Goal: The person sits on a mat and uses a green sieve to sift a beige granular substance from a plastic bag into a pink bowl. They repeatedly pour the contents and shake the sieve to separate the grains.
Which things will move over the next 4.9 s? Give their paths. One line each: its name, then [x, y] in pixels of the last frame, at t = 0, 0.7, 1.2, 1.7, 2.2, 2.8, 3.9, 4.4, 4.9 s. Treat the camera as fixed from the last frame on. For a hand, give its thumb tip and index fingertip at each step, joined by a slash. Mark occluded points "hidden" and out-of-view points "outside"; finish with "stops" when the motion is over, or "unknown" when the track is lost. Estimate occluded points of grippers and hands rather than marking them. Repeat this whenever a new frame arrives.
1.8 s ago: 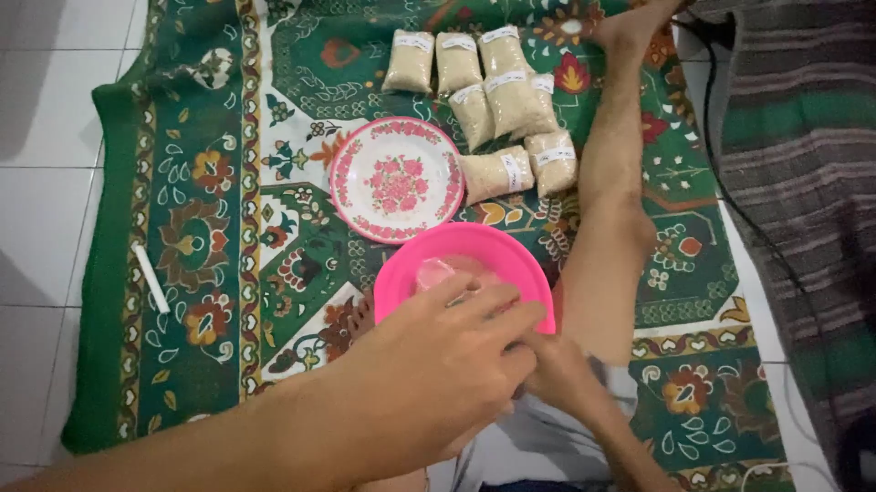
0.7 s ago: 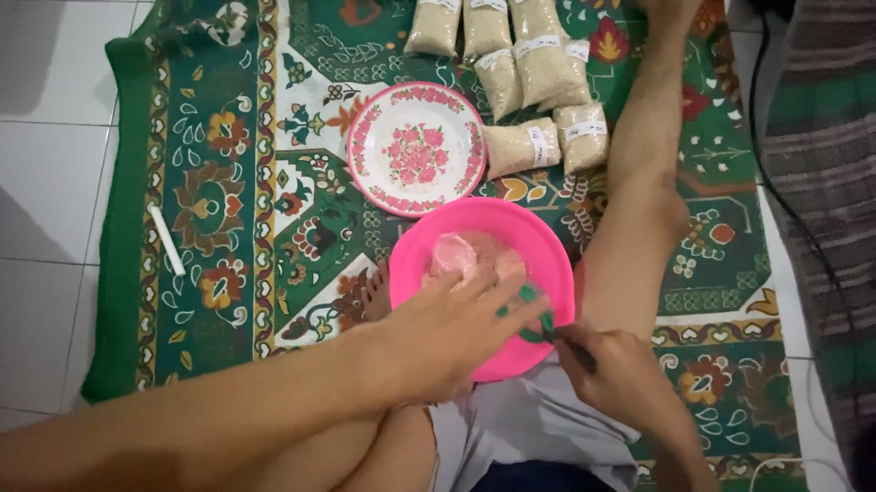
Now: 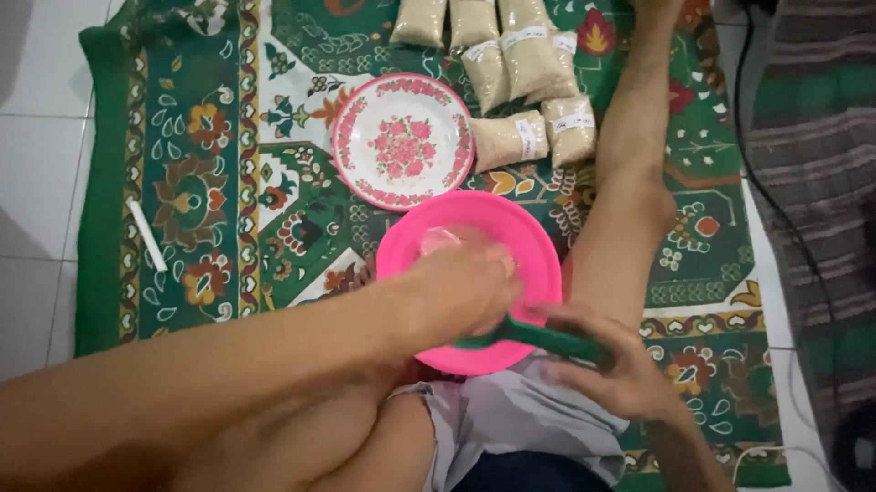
green plastic sieve: [493, 323] [486, 314] [486, 294] [489, 289] [460, 275] [488, 305] [460, 281] [461, 259] [457, 248]
left hand: [494, 299]/[496, 290] [481, 297]/[497, 280] [490, 279]/[490, 263] [489, 271]/[493, 256] [461, 244]/[466, 248] [481, 251]/[491, 287] [469, 256]/[474, 257] [451, 231]/[464, 236] [447, 220]/[460, 219]
right hand: [547, 380]/[539, 321] [438, 339]/[432, 321] [445, 344]/[438, 335] [448, 343]/[458, 345] [498, 280]/[515, 315] [484, 239]/[484, 294] [479, 313]/[483, 318] [475, 333]/[491, 332] [486, 319]/[455, 309]

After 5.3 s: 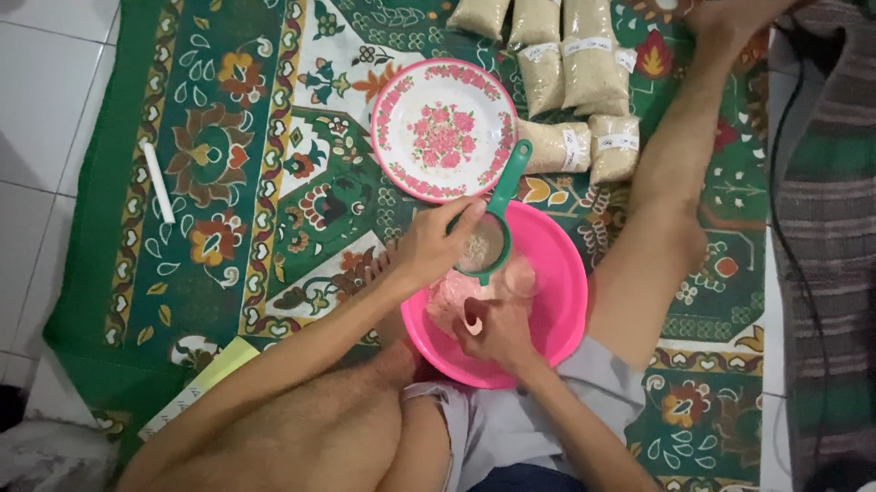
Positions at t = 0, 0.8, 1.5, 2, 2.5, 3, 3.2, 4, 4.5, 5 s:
green plastic sieve: [482, 239] [491, 234] [481, 255] [479, 260] [482, 265] [559, 293] [559, 303] [538, 316] [534, 324] [539, 318]
left hand: [478, 209]/[485, 210] [482, 194]/[495, 199] [476, 221]/[481, 218] [482, 226]/[485, 229] [480, 231]/[487, 242] [583, 245]/[560, 241] [596, 232]/[549, 215] [569, 279]/[561, 257] [543, 269]/[544, 257] [541, 271]/[540, 250]
right hand: [458, 322]/[477, 325] [462, 265]/[472, 271] [481, 330]/[460, 321] [466, 334]/[479, 316] [486, 369]/[474, 347] [612, 254]/[608, 213] [612, 269]/[612, 248] [567, 308]/[564, 300] [564, 309]/[558, 307] [570, 309]/[566, 308]

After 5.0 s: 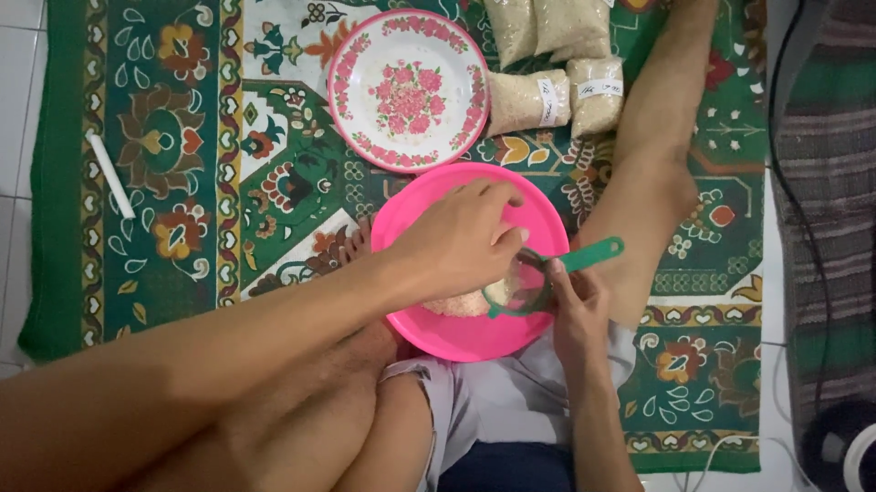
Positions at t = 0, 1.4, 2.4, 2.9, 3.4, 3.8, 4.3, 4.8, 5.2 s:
green plastic sieve: [521, 279] [523, 289] [533, 292] [529, 285] [529, 296] [534, 294] [532, 294] [536, 298] [542, 323]
left hand: [516, 230]/[516, 207] [502, 328]/[535, 233] [464, 318]/[571, 245] [474, 321]/[563, 238] [475, 329]/[555, 255] [479, 327]/[562, 253] [482, 327]/[571, 254] [482, 324]/[568, 255] [488, 356]/[576, 272]
right hand: [556, 267]/[552, 266] [565, 274]/[560, 270] [525, 283]/[515, 252] [565, 368]/[542, 344] [510, 348]/[507, 308] [498, 374]/[485, 300] [489, 371]/[514, 293] [466, 404]/[496, 319] [647, 405]/[668, 365]

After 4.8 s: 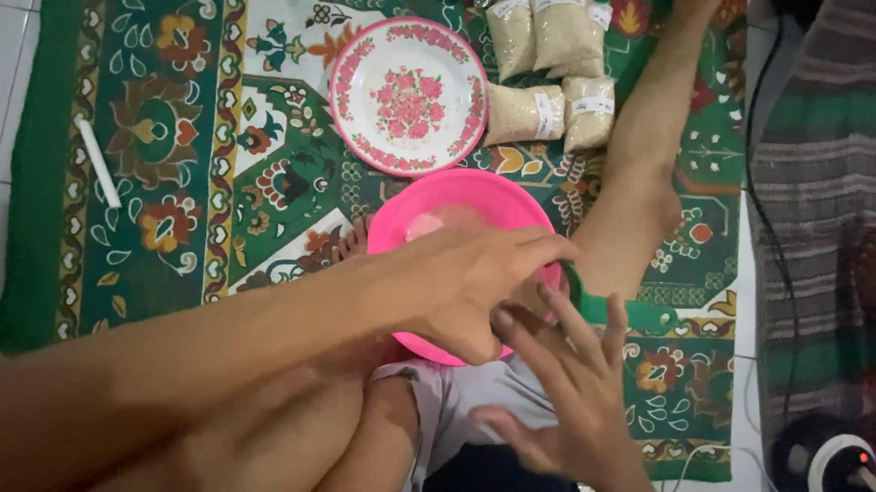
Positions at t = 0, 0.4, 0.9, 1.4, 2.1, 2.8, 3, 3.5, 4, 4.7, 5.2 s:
green plastic sieve: [539, 302] [547, 326] [538, 372] [520, 384] [515, 378] [556, 333] [555, 333] [550, 334] [553, 331] [562, 301] [548, 319]
left hand: [486, 327]/[571, 262] [493, 357]/[580, 278] [508, 354]/[545, 318] [509, 346]/[518, 337] [504, 371]/[518, 324] [494, 392]/[537, 356] [489, 388]/[516, 359] [478, 384]/[539, 352] [474, 375]/[497, 367] [482, 299]/[488, 293] [488, 357]/[519, 321]
right hand: [468, 405]/[501, 322] [640, 407]/[658, 369] [603, 368]/[574, 334] [585, 374]/[560, 342] [581, 371]/[556, 339] [609, 354]/[601, 309] [606, 358]/[602, 306] [603, 360]/[603, 308] [606, 363]/[604, 314] [618, 321]/[603, 286] [613, 335]/[586, 292]

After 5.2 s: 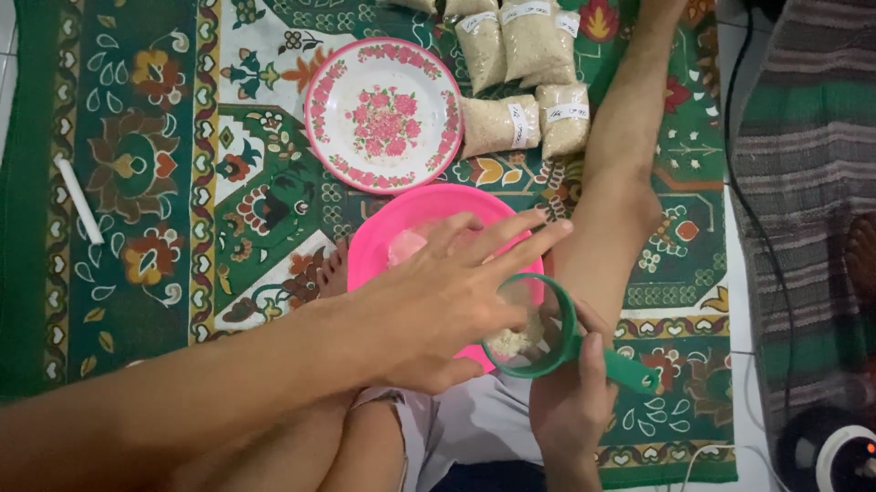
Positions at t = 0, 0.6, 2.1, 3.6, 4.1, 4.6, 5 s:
green plastic sieve: [532, 328] [529, 334] [518, 340] [515, 338] [517, 336] [563, 316] [535, 285]
left hand: [471, 370]/[499, 333] [448, 368]/[515, 325] [501, 340]/[504, 324] [530, 335]/[535, 332] [529, 313]/[520, 311] [402, 173]/[391, 179] [366, 135]/[369, 131]
right hand: [596, 340]/[568, 298] [591, 346]/[567, 306] [577, 344]/[550, 304] [575, 340]/[548, 303] [580, 341]/[553, 305] [625, 331]/[598, 299] [582, 298]/[566, 281]

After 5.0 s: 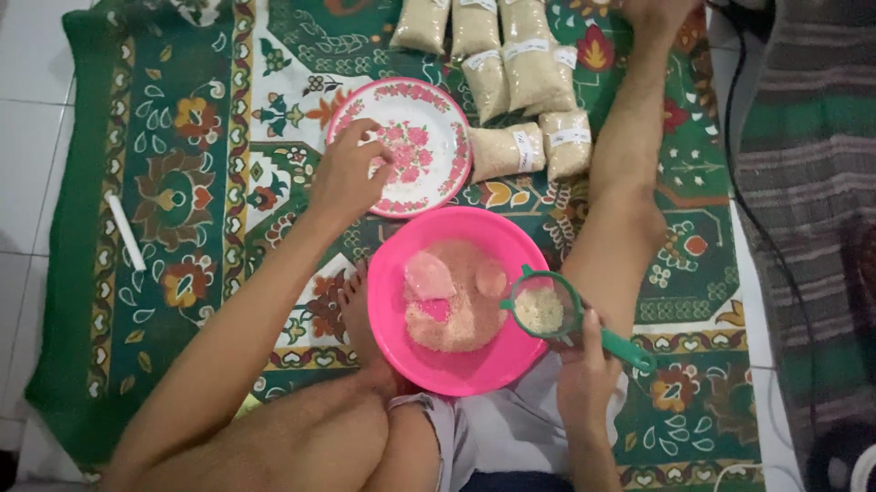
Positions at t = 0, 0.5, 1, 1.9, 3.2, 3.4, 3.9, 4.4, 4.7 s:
green plastic sieve: [547, 307] [543, 290] [563, 303] [535, 284] [586, 300] [579, 292] [555, 272] [425, 152] [476, 249]
small clear plastic cup: [490, 280] [490, 280] [496, 282] [497, 290] [493, 282] [493, 282] [489, 276] [479, 263] hidden
left hand: [384, 170]/[387, 166] [433, 207]/[436, 190] [486, 304]/[509, 267] [501, 318]/[518, 230] [496, 286]/[520, 227] [493, 291]/[512, 231] [496, 302]/[521, 189] [433, 138]/[445, 106] [484, 246]/[501, 192]
right hand: [593, 319]/[578, 303] [574, 303]/[574, 281] [605, 313]/[599, 306] [538, 312]/[543, 291] [601, 337]/[607, 310] [604, 327]/[609, 299] [543, 311]/[581, 269] [447, 344]/[435, 307] [437, 332]/[431, 310]

